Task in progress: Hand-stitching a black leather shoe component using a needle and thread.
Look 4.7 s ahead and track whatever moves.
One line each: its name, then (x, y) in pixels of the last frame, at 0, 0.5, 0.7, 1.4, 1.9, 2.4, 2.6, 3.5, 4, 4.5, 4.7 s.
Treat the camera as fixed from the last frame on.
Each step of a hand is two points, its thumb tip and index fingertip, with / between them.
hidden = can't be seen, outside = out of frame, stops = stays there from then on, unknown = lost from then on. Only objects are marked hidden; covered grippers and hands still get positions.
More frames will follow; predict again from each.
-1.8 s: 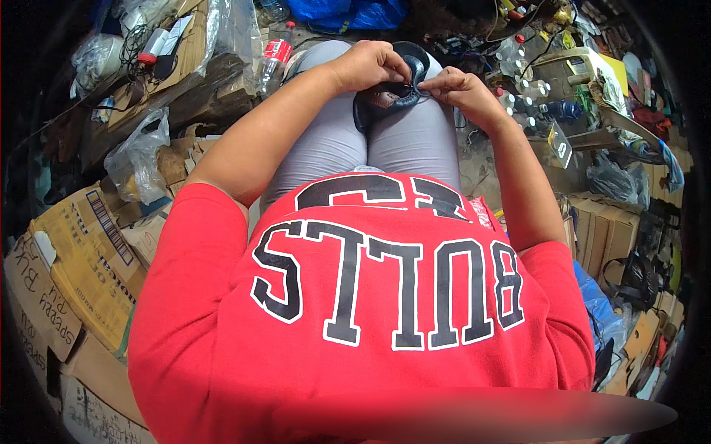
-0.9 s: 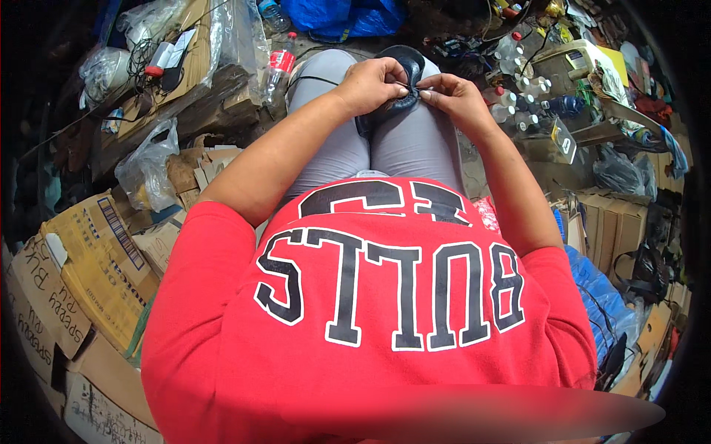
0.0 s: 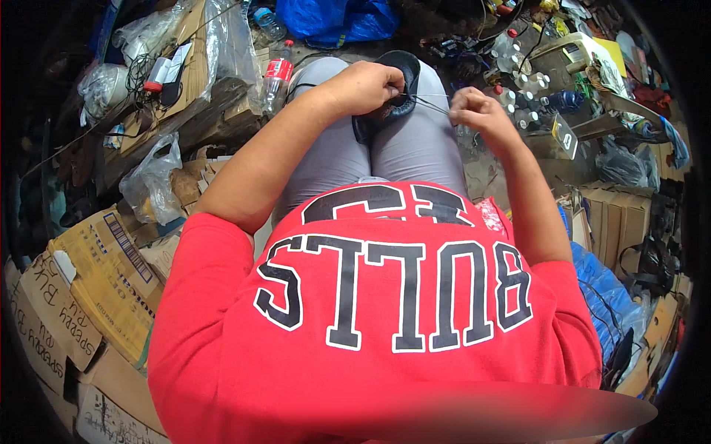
black thread with needles: (428, 104) (427, 98) (410, 96) (441, 120) (419, 101) (418, 102) (421, 97) (419, 103) (414, 99) (410, 98) (424, 97)
left hand: (398, 94)/(398, 90) (394, 95)/(393, 91) (391, 93)/(389, 88) (413, 71)/(420, 97) (90, 119)/(83, 122) (318, 102)/(315, 107) (229, 101)/(230, 113) (408, 97)/(405, 86) (403, 99)/(411, 94) (403, 76)/(407, 57) (393, 98)/(391, 85)
right hand: (453, 114)/(457, 116) (451, 82)/(452, 75) (433, 96)/(426, 94) (481, 44)/(462, 59) (606, 187)/(609, 183) (444, 104)/(450, 114) (511, 111)/(510, 117) (431, 100)/(426, 96) (431, 110)/(420, 100) (419, 97)/(417, 95) (432, 101)/(429, 94)

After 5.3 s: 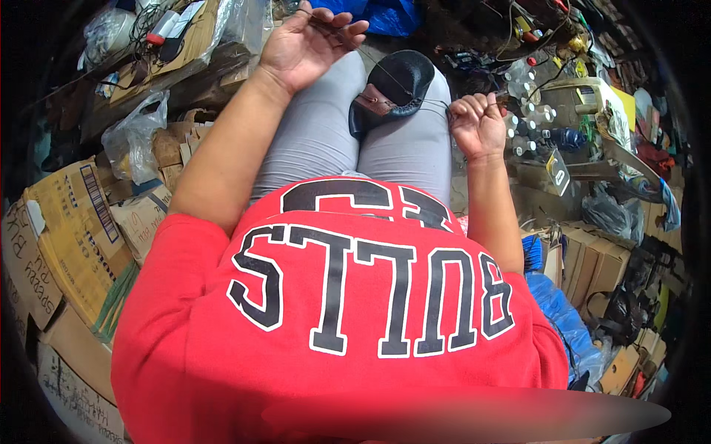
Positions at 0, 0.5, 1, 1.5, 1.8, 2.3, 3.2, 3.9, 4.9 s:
black thread with needles: (418, 98) (426, 104) (435, 109) (426, 99) (433, 110) (429, 107) (428, 105) (420, 100) (419, 98)
left hand: (315, 2)/(328, 16) (268, 38)/(266, 46) (399, 118)/(400, 100) (421, 88)/(423, 66) (424, 88)/(424, 69) (416, 88)/(424, 74) (413, 89)/(425, 84) (370, 74)/(391, 69) (380, 87)/(393, 83)
right hand: (493, 90)/(487, 107) (498, 131)/(487, 137) (416, 83)/(438, 73) (420, 101)/(431, 113) (451, 125)/(463, 140) (446, 111)/(436, 100) (440, 108)/(432, 98) (430, 118)/(426, 104) (437, 102)/(426, 97)

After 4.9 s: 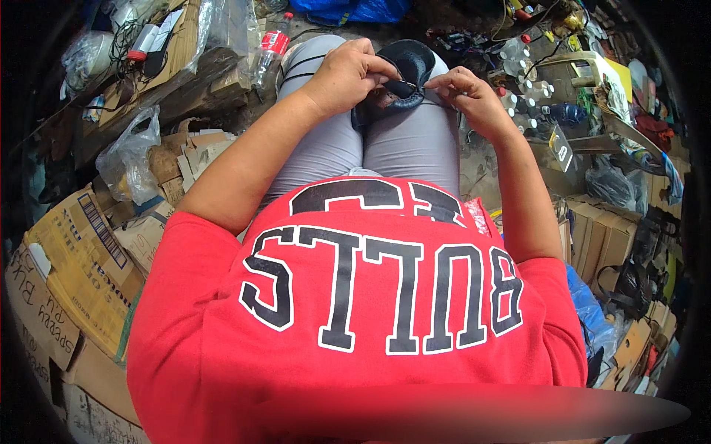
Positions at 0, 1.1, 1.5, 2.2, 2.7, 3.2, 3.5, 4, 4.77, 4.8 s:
black thread with needles: (421, 89) (418, 85) (424, 90) (436, 91) (429, 89) (445, 114) (430, 94) (427, 89) (429, 90) (432, 92)
left hand: (380, 80)/(393, 74) (402, 87)/(403, 78) (388, 83)/(382, 75) (405, 82)/(403, 77) (322, 69)/(322, 65) (419, 116)/(416, 123) (105, 73)/(100, 74) (341, 78)/(350, 61) (309, 71)/(301, 72) (284, 67)/(278, 70)
right hand: (439, 92)/(427, 86) (423, 88)/(422, 79) (441, 88)/(446, 88) (469, 69)/(472, 63) (475, 97)/(475, 95) (460, 68)/(447, 77) (563, 152)/(564, 142) (452, 113)/(450, 97) (475, 110)/(476, 117) (482, 110)/(483, 117)

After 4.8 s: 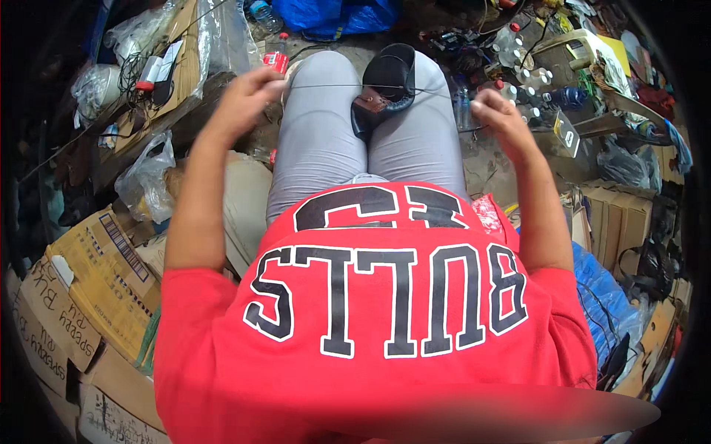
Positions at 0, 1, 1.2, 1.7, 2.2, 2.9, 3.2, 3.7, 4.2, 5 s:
black leather shoe upper: (386, 87) (383, 95) (385, 94) (384, 98) (386, 84) (386, 84) (386, 84) (398, 78) (386, 86) (384, 95)
black thread with needles: (424, 92) (419, 91) (419, 90) (409, 81) (423, 92) (426, 88) (430, 90) (432, 93) (434, 100) (426, 101)
left hand: (280, 86)/(276, 89) (403, 84)/(400, 72) (403, 87)/(406, 79) (397, 88)/(411, 81) (368, 71)/(368, 56) (302, 22)/(322, 35) (282, 21)/(284, 46) (400, 109)/(396, 94) (378, 67)/(379, 49) (415, 81)/(411, 67)
right hand: (477, 103)/(479, 110) (431, 88)/(424, 82) (431, 94)/(422, 86) (434, 91)/(418, 90) (437, 82)/(430, 82) (499, 63)/(495, 75) (503, 80)/(500, 101) (420, 78)/(417, 57) (507, 96)/(505, 94) (451, 108)/(460, 115)

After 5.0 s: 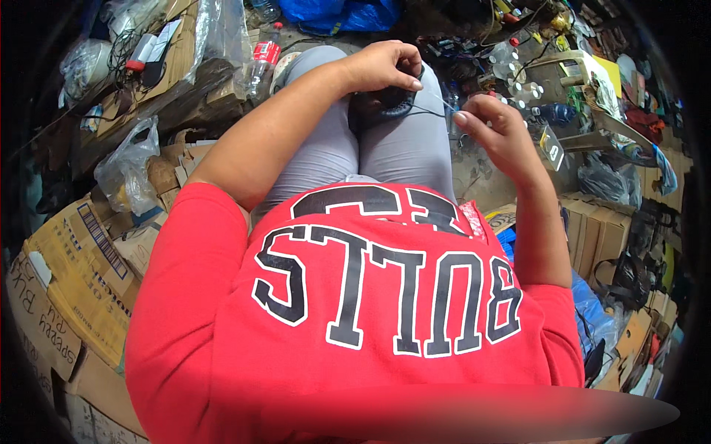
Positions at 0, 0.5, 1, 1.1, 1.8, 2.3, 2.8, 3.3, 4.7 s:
black leather shoe upper: (386, 98) (391, 98) (391, 96) (391, 96) (394, 91) (395, 92) (396, 91) stops
black thread with needles: (430, 110) (424, 111) (423, 107) (423, 106) (413, 102) stops
left hand: (418, 88)/(415, 74) (412, 88)/(421, 85) (415, 88)/(423, 86) (413, 90)/(423, 87) (360, 87)/(381, 79) (374, 100)/(385, 93) (381, 95)/(390, 90) (381, 95)/(391, 90) (401, 101)/(400, 91)
right hand: (454, 119)/(461, 127) (439, 108)/(433, 101) (434, 109)/(430, 100) (434, 110)/(431, 100) (428, 119)/(423, 104) (435, 123)/(421, 105) (435, 105)/(420, 99) (438, 106)/(421, 100) (417, 103)/(417, 96)

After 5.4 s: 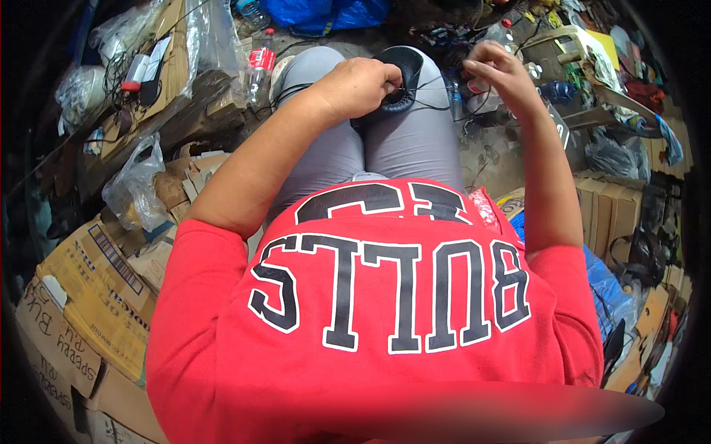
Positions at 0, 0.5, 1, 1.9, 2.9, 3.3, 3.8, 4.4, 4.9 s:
black thread with needles: (433, 104) (409, 89) (420, 102) (427, 87) (417, 89) (421, 86) (414, 89) (410, 78) (412, 89)
left hand: (389, 88)/(391, 85) (378, 91)/(379, 87) (339, 33)/(343, 33) unknown
right hand: (469, 66)/(470, 65) (426, 93)/(422, 90) (461, 23)/(446, 20) (608, 185)/(610, 182) (499, 105)/(492, 97) (433, 83)/(429, 77) (426, 90)/(422, 84) (428, 90)/(417, 90) (435, 92)/(432, 89)

